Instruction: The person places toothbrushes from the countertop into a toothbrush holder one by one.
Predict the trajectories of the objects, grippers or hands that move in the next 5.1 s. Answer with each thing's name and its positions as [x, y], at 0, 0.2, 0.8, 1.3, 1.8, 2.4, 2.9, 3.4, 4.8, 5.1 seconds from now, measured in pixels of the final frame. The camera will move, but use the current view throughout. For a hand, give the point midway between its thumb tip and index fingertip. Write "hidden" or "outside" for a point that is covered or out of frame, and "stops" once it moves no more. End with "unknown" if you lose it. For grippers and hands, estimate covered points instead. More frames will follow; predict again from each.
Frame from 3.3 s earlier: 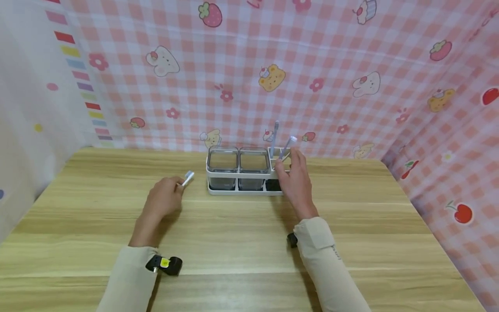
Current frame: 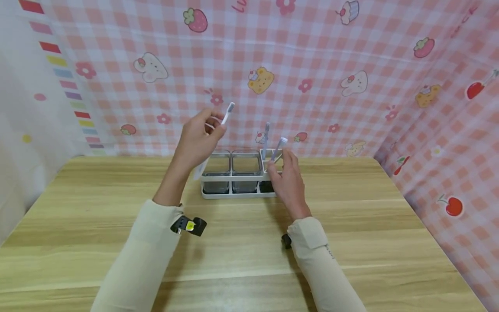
white toothbrush: [214, 141] [224, 138] [251, 130] [264, 127] [275, 122] [276, 126] [277, 135] [276, 142] [272, 154] [271, 156]
left hand: [225, 125] [234, 121] [259, 115] [272, 113] [280, 108] [281, 112] [281, 120] [282, 127] [282, 137] [280, 143]

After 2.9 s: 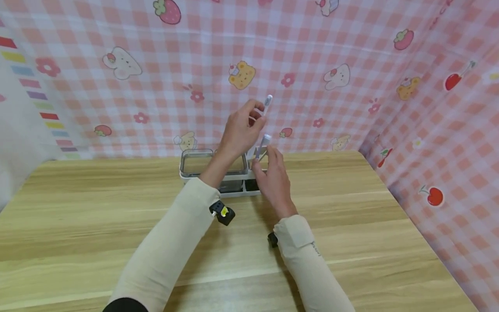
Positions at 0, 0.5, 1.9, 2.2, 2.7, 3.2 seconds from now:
white toothbrush: [260, 132] [259, 140] [256, 151] [255, 154] stops
left hand: [264, 116] [264, 124] [265, 134] [264, 140] [262, 143] [260, 146]

